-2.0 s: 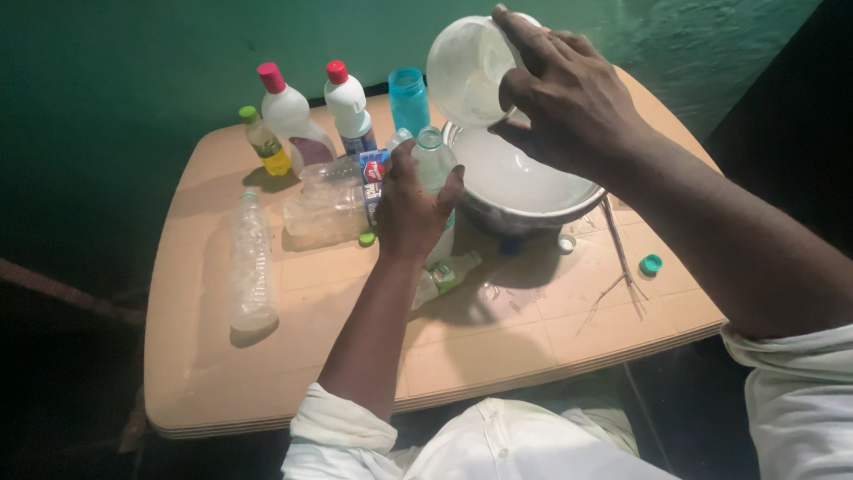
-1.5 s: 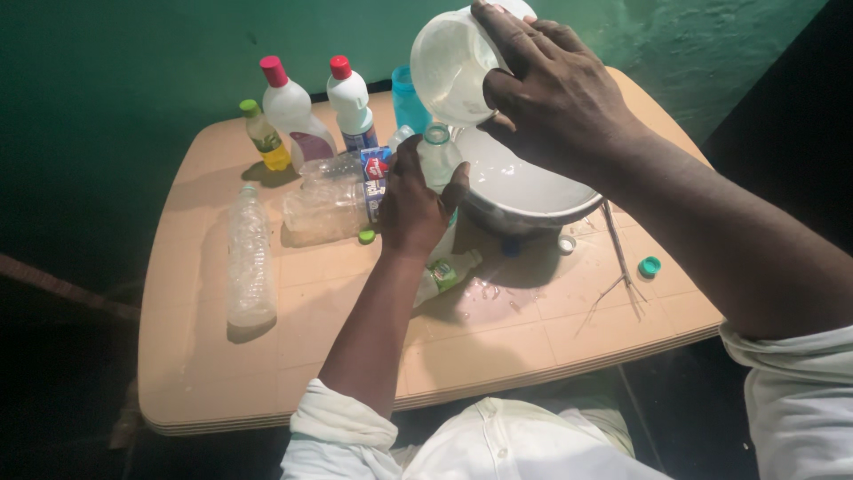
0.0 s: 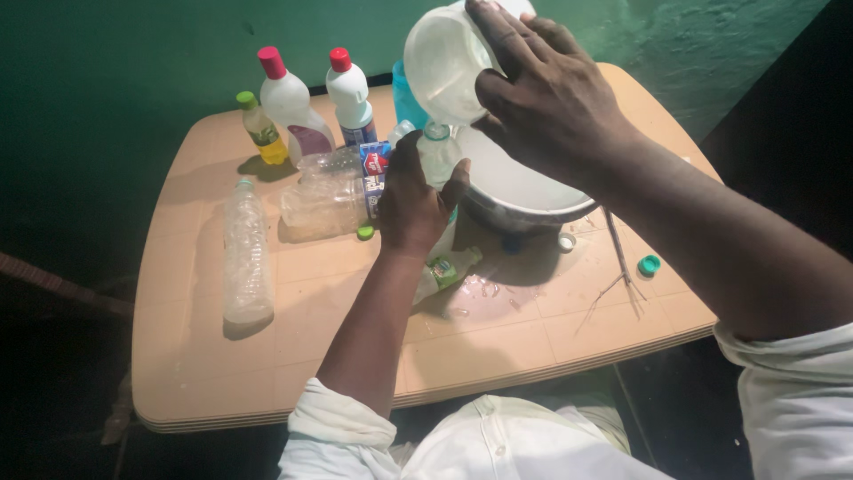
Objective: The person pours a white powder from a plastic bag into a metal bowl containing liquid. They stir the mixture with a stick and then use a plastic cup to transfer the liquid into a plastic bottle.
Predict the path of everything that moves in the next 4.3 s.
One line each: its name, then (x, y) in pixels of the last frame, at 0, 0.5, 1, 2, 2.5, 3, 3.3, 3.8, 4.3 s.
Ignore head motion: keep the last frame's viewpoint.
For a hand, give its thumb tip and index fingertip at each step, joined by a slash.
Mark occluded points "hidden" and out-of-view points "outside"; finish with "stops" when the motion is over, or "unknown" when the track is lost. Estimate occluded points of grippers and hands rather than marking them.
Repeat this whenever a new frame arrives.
translucent white plastic cup: (458, 61) (541, 114) (553, 128) (551, 116) (493, 62) (465, 62) (461, 61) (459, 59) (455, 54)
right hand: (479, 127)/(497, 93) (542, 161)/(559, 147) (554, 181)/(564, 164) (554, 165)/(574, 150) (506, 130)/(526, 104) (482, 130)/(503, 105) (479, 124)/(500, 101) (478, 121)/(503, 95) (472, 115)/(502, 89)

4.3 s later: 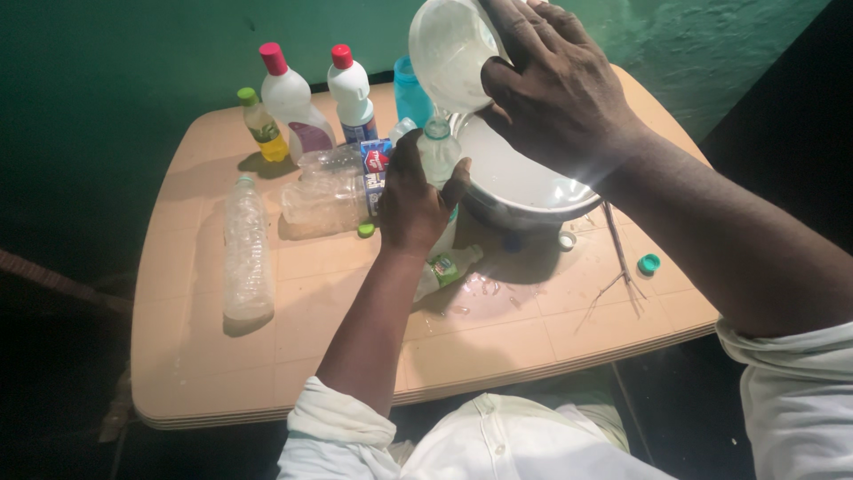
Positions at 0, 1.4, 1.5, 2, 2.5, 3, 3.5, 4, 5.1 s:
translucent white plastic cup: (461, 51) (555, 137) (555, 137) (554, 136) (536, 103) (483, 56) (469, 61) stops
right hand: (478, 112)/(509, 87) (553, 190)/(566, 171) (553, 189)/(565, 170) (553, 188)/(567, 170) (545, 160)/(564, 140) (501, 126)/(522, 95) (487, 127)/(510, 97) (486, 117)/(508, 89) (483, 119)/(510, 99)

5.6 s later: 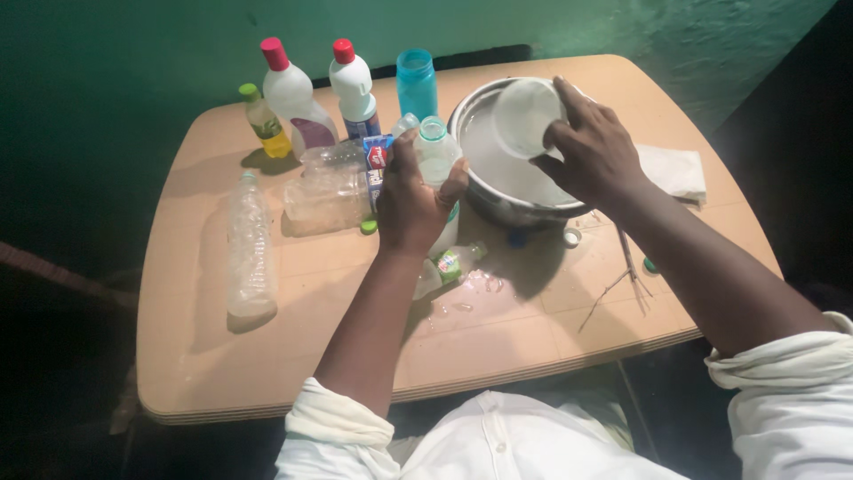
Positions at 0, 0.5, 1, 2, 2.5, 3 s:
translucent white plastic cup: (533, 116) (547, 128) (549, 127) (547, 140) (544, 139) (535, 150)
left hand: (468, 164)/(413, 127) (468, 164)/(416, 128) (466, 165)/(418, 129) (460, 145)/(423, 121) (467, 148)/(422, 122) (468, 148)/(421, 123)
right hand: (534, 162)/(553, 145) (549, 175)/(565, 159) (552, 173)/(565, 160) (550, 180)/(559, 164) (550, 179)/(561, 163) (545, 188)/(548, 173)

